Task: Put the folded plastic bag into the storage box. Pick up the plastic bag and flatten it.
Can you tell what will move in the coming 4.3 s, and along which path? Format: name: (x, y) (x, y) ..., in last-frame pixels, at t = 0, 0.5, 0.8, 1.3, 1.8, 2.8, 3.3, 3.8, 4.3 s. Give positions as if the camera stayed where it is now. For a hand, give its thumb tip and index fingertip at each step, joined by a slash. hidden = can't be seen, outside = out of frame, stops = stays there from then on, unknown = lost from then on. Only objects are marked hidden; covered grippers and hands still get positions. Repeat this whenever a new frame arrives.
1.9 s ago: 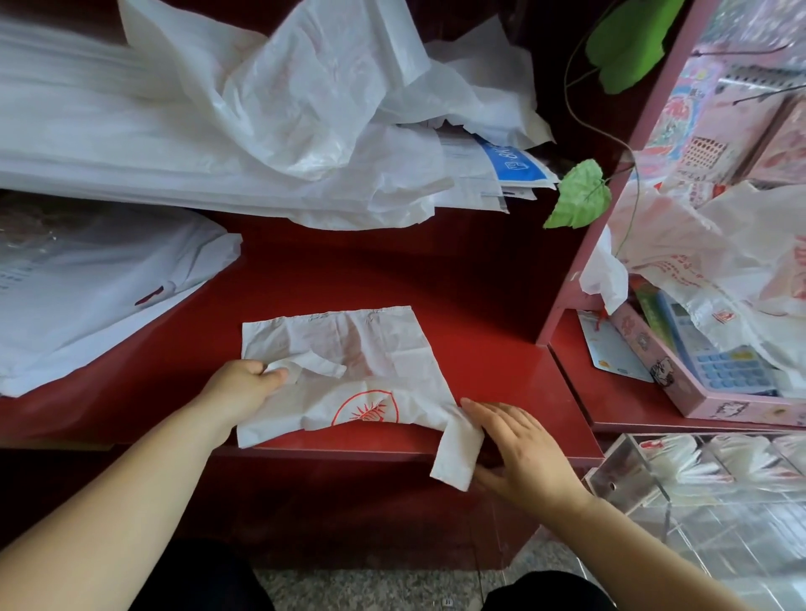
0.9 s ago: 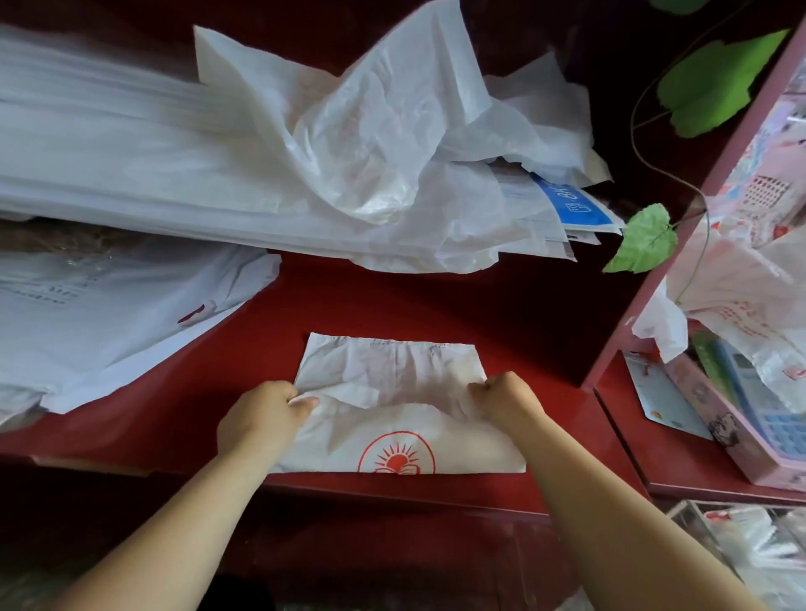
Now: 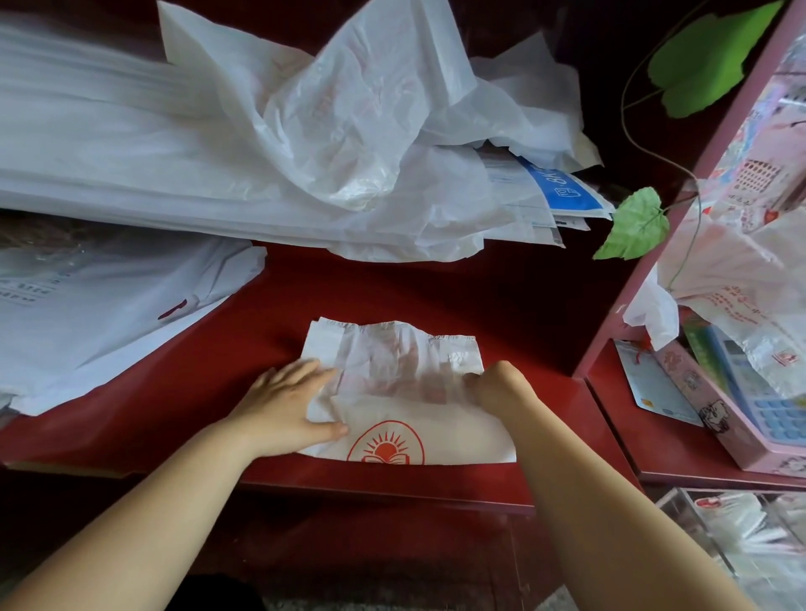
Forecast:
white plastic bag with red print: (397, 396) (410, 395) (415, 392) (417, 427) (427, 449) (423, 431) (416, 426) (421, 429) (414, 441)
left hand: (356, 417)/(341, 348) (352, 449)/(340, 432) (387, 478)/(355, 462) (351, 511)/(357, 472) (299, 502)/(348, 479) (307, 414)/(300, 409) (305, 415)/(289, 389) (433, 423)/(410, 375) (406, 456)/(411, 388)
right hand: (467, 373)/(474, 388) (520, 410)/(528, 386) (388, 499)/(402, 467) (504, 553)/(483, 459) (556, 503)/(536, 483) (538, 407)/(542, 433) (518, 390)/(519, 396) (496, 384)/(506, 393) (414, 424)/(414, 389)

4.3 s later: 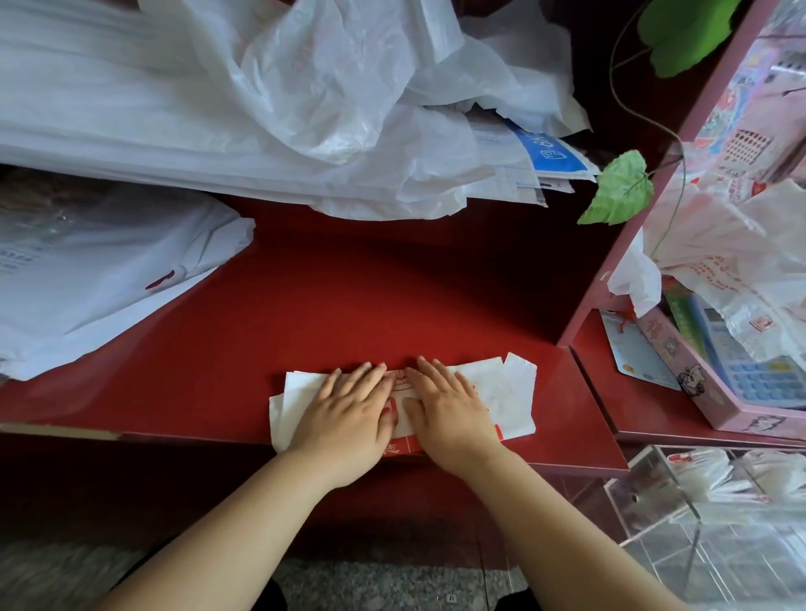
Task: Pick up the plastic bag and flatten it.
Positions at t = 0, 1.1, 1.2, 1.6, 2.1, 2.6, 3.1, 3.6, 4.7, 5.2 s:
white plastic bag with red print: (401, 403) (418, 399) (421, 398) (419, 397) (418, 394) (415, 392) (394, 408) (419, 403) (412, 380) (416, 386)
left hand: (391, 413)/(398, 354) (344, 391)/(308, 335) (342, 386)/(318, 334) (339, 376)/(338, 339) (350, 388)/(344, 343) (355, 390)/(345, 344) (286, 444)/(321, 429) (381, 495)/(393, 452) (386, 404)/(365, 372) (403, 384)/(409, 340)
right hand: (400, 386)/(402, 356) (505, 388)/(511, 351) (514, 381)/(516, 346) (499, 363)/(497, 341) (519, 353)/(514, 331) (469, 381)/(470, 345) (447, 470)/(446, 360) (406, 462)/(398, 446) (424, 366)/(430, 380) (434, 366)/(451, 360)

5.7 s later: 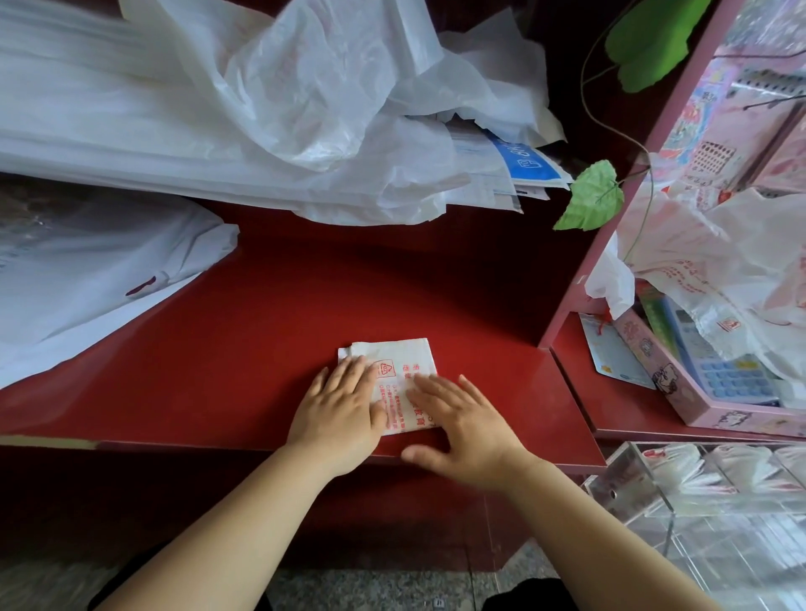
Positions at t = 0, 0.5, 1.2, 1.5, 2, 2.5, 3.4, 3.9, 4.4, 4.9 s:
white plastic bag with red print: (394, 385) (395, 416) (403, 395) (400, 391) (409, 394) (405, 394) (572, 492) outside outside outside
left hand: (382, 387)/(374, 342) (366, 469)/(379, 441) (368, 369)/(351, 371) (368, 369)/(346, 344) (398, 385)/(392, 345) (406, 391)/(389, 347) (582, 497)/(539, 486) outside outside outside
right hand: (397, 456)/(399, 375) (424, 471)/(411, 442) (445, 376)/(442, 378) (440, 374)/(437, 377) (448, 369)/(460, 352) (414, 392)/(420, 357) (602, 500)/(644, 563) outside outside outside

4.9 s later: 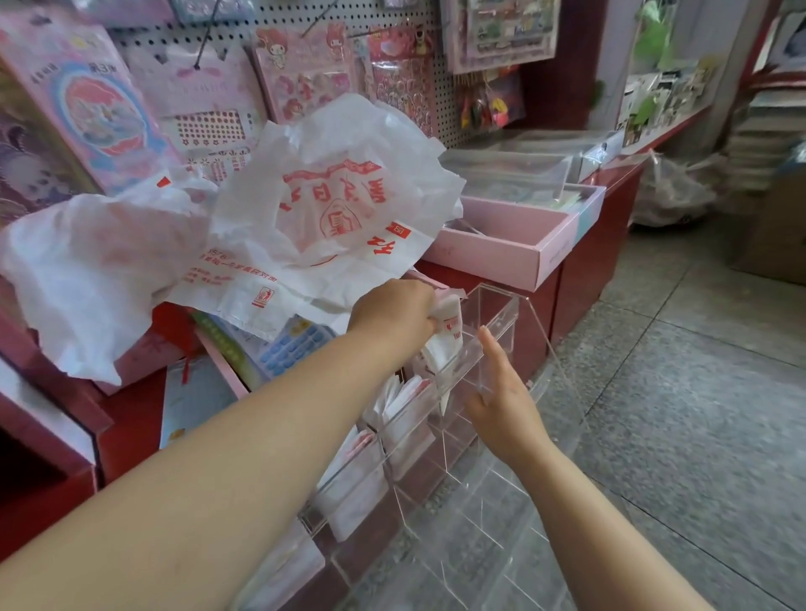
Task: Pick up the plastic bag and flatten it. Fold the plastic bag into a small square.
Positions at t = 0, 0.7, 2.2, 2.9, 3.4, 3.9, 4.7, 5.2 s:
white plastic bag with red print: (441, 330) (437, 361) hidden hidden hidden hidden hidden hidden
white plastic bag with red print: (338, 204) (338, 204) (295, 237) (153, 466) outside outside outside outside
left hand: (439, 313)/(422, 304) (398, 361)/(393, 343) outside outside unknown
right hand: (472, 391)/(474, 321) (472, 389)/(473, 324) (124, 342)/(66, 345) outside outside outside outside outside

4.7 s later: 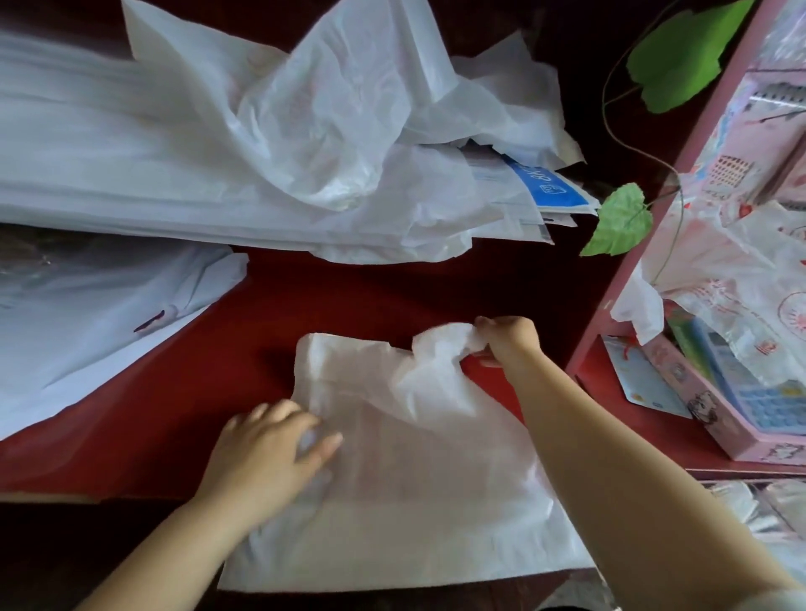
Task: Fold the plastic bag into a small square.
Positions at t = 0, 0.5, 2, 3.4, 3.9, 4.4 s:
white plastic bag with red print: (403, 466) (412, 480) (393, 465) (352, 477) (353, 470) (378, 427)
left hand: (344, 435)/(331, 407) (345, 374)/(339, 370) (308, 371)/(263, 340) (281, 370)/(252, 306) (288, 345)/(265, 294) (315, 324)/(296, 275)
right hand: (473, 320)/(472, 331) (468, 325)/(463, 354) (475, 391)/(494, 365) (309, 352)/(298, 345) (349, 384)/(349, 379) (417, 337)/(430, 340)

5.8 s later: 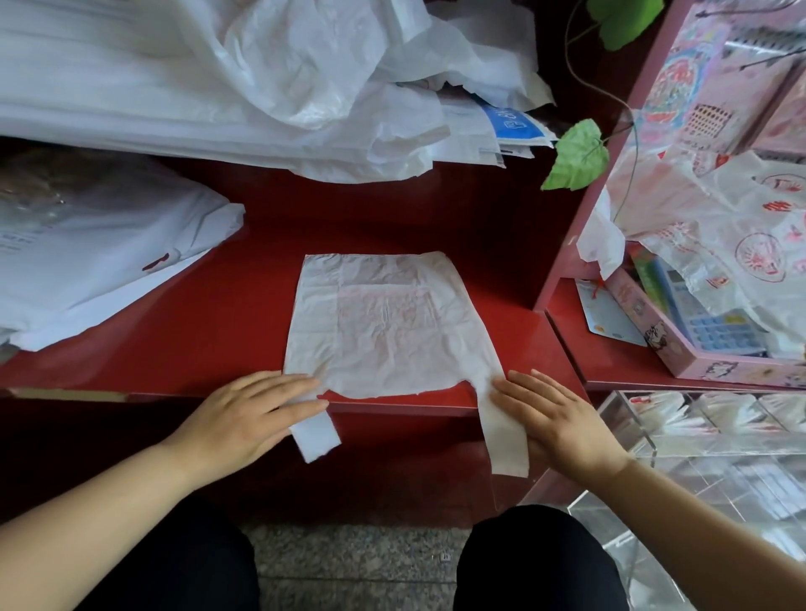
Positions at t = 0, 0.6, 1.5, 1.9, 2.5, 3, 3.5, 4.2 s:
white plastic bag with red print: (388, 330) (404, 332) (380, 326) (358, 311) (352, 328) (345, 337) (340, 328) (385, 361)
left hand: (303, 406)/(326, 387) (316, 407)/(343, 390) (283, 300)/(272, 290) (290, 312)/(250, 274) (267, 341)/(259, 299) (269, 345)/(255, 301) (283, 384)/(287, 319) (291, 397)/(295, 409)
right hand: (500, 417)/(488, 382) (529, 420)/(515, 409) (470, 300)/(463, 312) (444, 295)/(448, 316) (440, 313)/(452, 329) (430, 325)/(431, 316) (428, 310)/(438, 291) (481, 412)/(459, 397)

